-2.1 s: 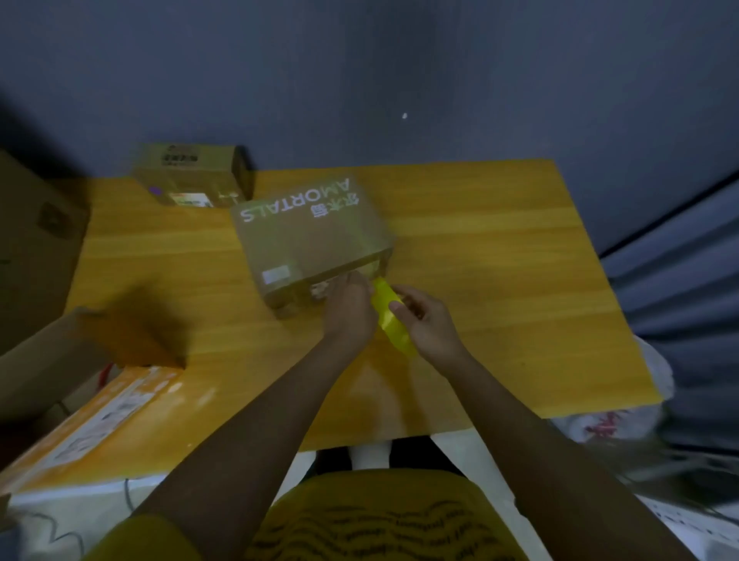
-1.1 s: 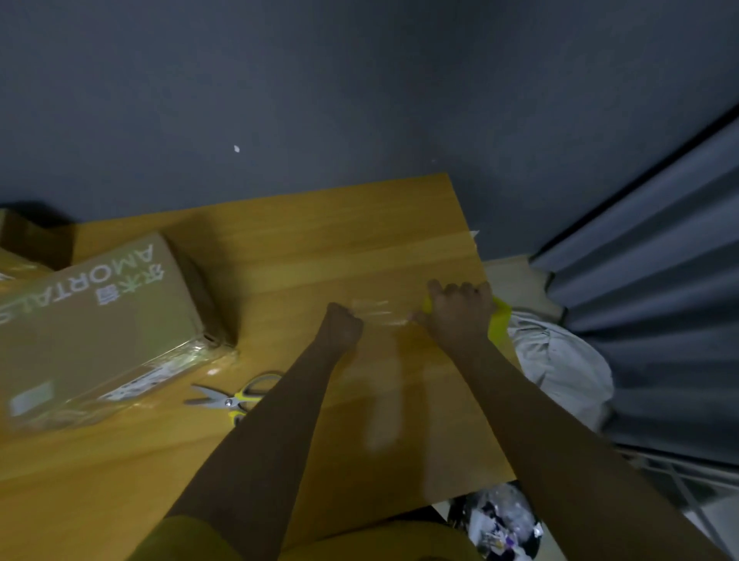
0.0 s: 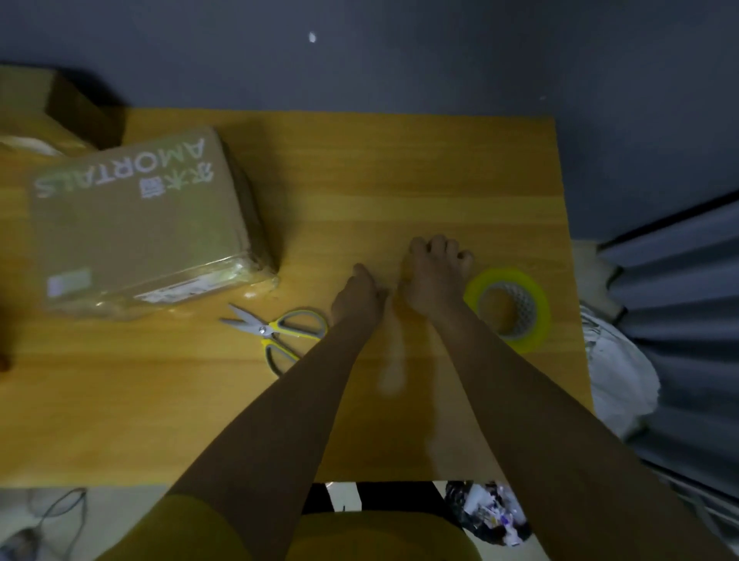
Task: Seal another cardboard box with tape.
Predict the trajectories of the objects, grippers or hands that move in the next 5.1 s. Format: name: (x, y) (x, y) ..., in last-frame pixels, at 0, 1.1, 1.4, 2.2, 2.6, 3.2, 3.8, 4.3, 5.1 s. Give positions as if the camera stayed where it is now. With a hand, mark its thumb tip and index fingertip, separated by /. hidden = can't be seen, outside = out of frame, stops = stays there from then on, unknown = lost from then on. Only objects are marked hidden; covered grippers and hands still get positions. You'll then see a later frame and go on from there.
brown AMORTALS cardboard box: (150, 223) (164, 220) (155, 220) (153, 221) (114, 220) (104, 153) (133, 235) (156, 248) (129, 212)
left hand: (384, 286)/(363, 276) (51, 225)/(47, 182) (48, 224)/(45, 180) (36, 221)/(28, 186) outside outside/(3, 144) (12, 285)/(21, 241) (51, 303)/(37, 242) (3, 243)/(28, 226)
right hand: (402, 276)/(416, 248) (50, 220)/(62, 181) (39, 267)/(85, 240) (116, 316)/(108, 257) (53, 245)/(17, 187) (22, 244)/(33, 189) (34, 234)/(55, 210) (53, 244)/(51, 202) (41, 284)/(38, 236)

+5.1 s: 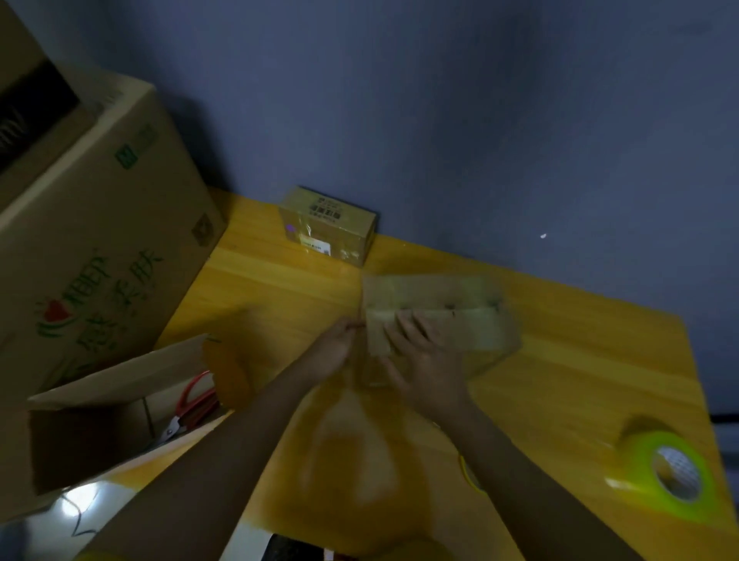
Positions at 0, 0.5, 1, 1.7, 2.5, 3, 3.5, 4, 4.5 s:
brown AMORTALS cardboard box: (436, 324) (441, 322) (457, 327) (400, 394) (398, 397) (398, 395) (392, 380) (413, 296) (430, 330)
left hand: (368, 327)/(370, 317) (380, 304)/(369, 281) (394, 306)/(373, 265) (328, 339)/(334, 339) (344, 343)/(335, 317) (344, 344)/(332, 316) (341, 331)/(336, 328) (423, 292)/(416, 242) (391, 293)/(348, 278)
right hand: (387, 362)/(393, 329) (389, 308)/(390, 279) (372, 261)/(379, 281) (339, 380)/(342, 371) (425, 345)/(435, 316) (425, 308)/(414, 315) (436, 301)/(425, 334) (494, 321)/(502, 306) (487, 325)/(503, 304)

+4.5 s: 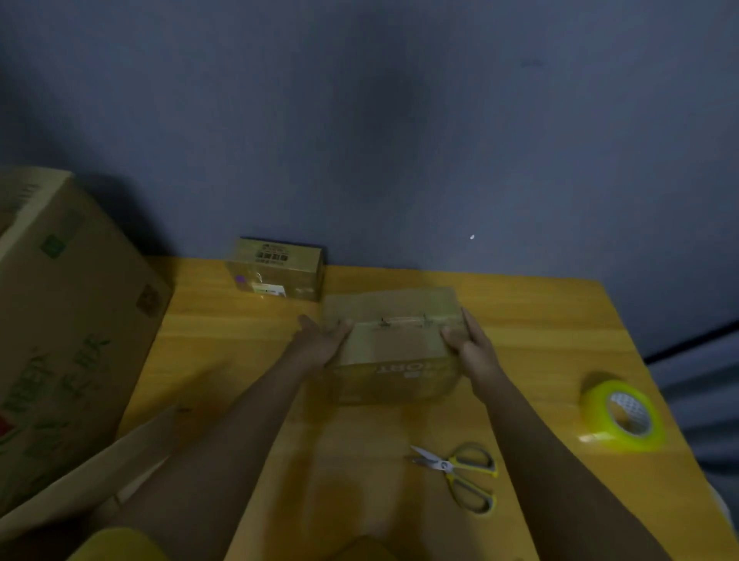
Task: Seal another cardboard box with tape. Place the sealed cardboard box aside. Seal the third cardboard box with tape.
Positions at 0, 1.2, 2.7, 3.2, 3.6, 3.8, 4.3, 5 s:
brown AMORTALS cardboard box: (395, 345) (329, 255) stops
open orange cardboard box: (98, 486) (98, 486) (233, 467) (309, 400) (305, 370) (310, 369) (315, 363) (319, 366)
red-handled scissors: hidden hidden (245, 477) (314, 419) (328, 394) (319, 391) (299, 384) (310, 379)
left hand: (350, 320)/(307, 315) (254, 275)/(249, 258) (195, 415)/(204, 391) (294, 356)/(308, 352) (330, 344)/(340, 332) (345, 360)/(345, 360) (337, 413)/(343, 414) (330, 411)/(329, 392)
right hand: (442, 327)/(451, 306) (362, 266)/(394, 256) (315, 425)/(309, 424) (375, 412)/(375, 415) (374, 408)/(359, 381) (375, 411)/(371, 406) (354, 407)/(343, 385) (350, 458)/(347, 420)

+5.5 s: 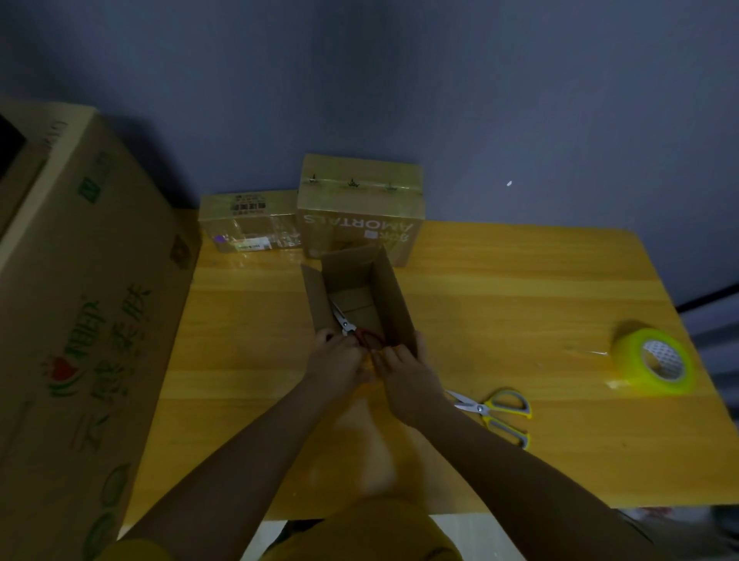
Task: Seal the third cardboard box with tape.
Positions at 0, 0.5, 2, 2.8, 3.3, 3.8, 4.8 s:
open orange cardboard box: (360, 312) (372, 335) (388, 359) (388, 324) (380, 317) (379, 320) (365, 324)
red-handled scissors: (353, 330) (363, 343) (373, 350) (379, 334) (368, 335) (365, 336) (405, 346)
left hand: (374, 368)/(368, 351) (358, 389)/(362, 360) (380, 301)/(370, 277) (352, 318)/(330, 290) (415, 330)/(414, 341) (412, 326)/(420, 331) (602, 354)/(609, 352)
right hand: (386, 378)/(379, 347) (401, 315)/(392, 277) (386, 306)/(388, 275) (401, 370)/(414, 332) (420, 360)/(417, 342) (427, 363)/(424, 350) (648, 404)/(633, 395)

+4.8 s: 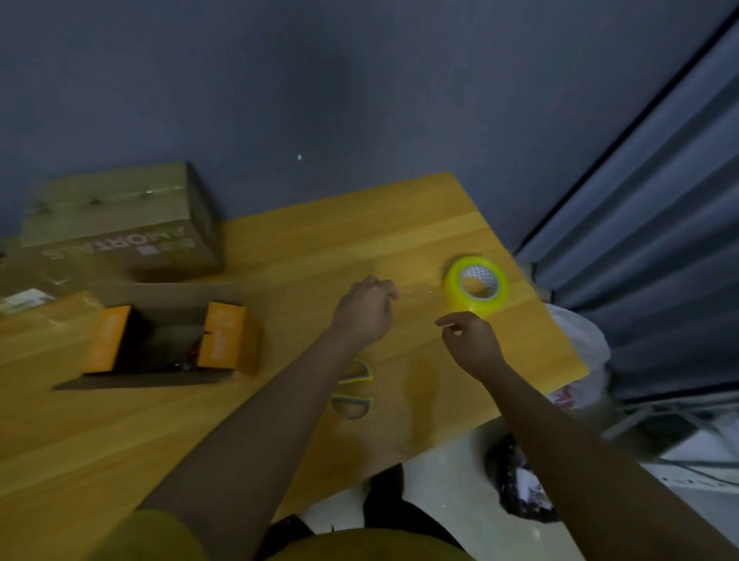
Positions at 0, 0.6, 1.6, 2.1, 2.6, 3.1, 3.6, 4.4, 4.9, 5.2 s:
yellow packing tape roll: (476, 286) (476, 286) (475, 282) (472, 287) (434, 300) (432, 312) (430, 304) (425, 296) stops
left hand: (383, 299)/(396, 294) (402, 298)/(401, 281) (401, 286)/(403, 292) (423, 291)/(411, 289) (415, 248)/(411, 240) (408, 267)/(407, 258) (394, 258)/(396, 229) (404, 250)/(405, 233) (404, 244)/(406, 228) (390, 242)/(406, 237)
right hand: (447, 330)/(437, 326) (453, 311)/(444, 304) (460, 302)/(466, 280) (454, 305)/(463, 281) (436, 311)/(432, 306) (410, 267)/(404, 257) (415, 260)/(415, 268) (417, 248)/(414, 249) (414, 249)/(413, 248) (422, 245)/(418, 248)

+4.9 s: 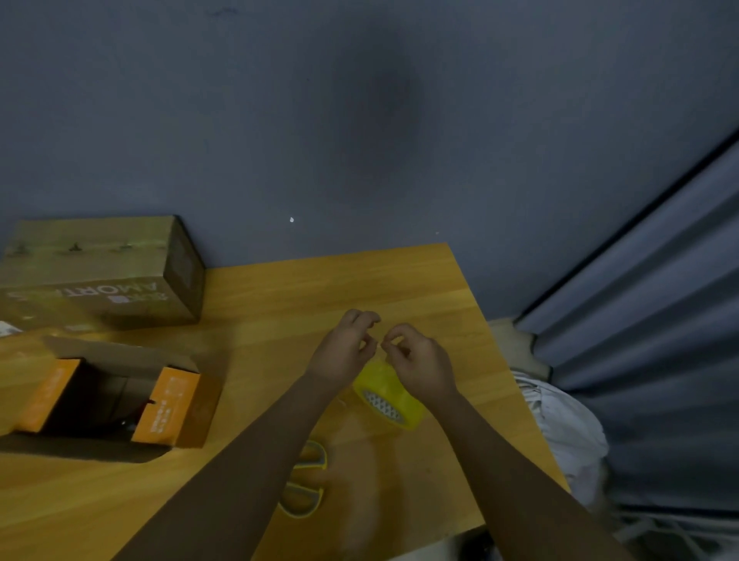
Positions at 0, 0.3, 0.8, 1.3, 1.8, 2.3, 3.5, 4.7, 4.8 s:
yellow packing tape roll: (388, 394) (390, 394) (389, 391) (389, 386) (458, 372) (438, 393) stops
yellow-handled scissors: (297, 477) (297, 477) (297, 477) (297, 477) (297, 477) (297, 477) (415, 399) (387, 352) (380, 370)
strip of clear tape: hidden hidden hidden hidden hidden hidden (373, 384) (339, 362) (323, 354)
left hand: (374, 334)/(379, 315) (360, 330)/(377, 326) (374, 334)/(374, 342) (337, 322)/(335, 333) (370, 351)/(363, 367) (341, 391)/(348, 386) (353, 385)/(352, 388) (298, 369)/(314, 383) (278, 360)/(294, 365)
right hand: (384, 340)/(383, 338) (392, 337)/(388, 340) (392, 360)/(413, 315) (390, 372)/(393, 385) (419, 381)/(455, 380) (348, 466)/(355, 455) (428, 400)/(435, 379) (395, 356)/(405, 332) (388, 379)/(407, 361)

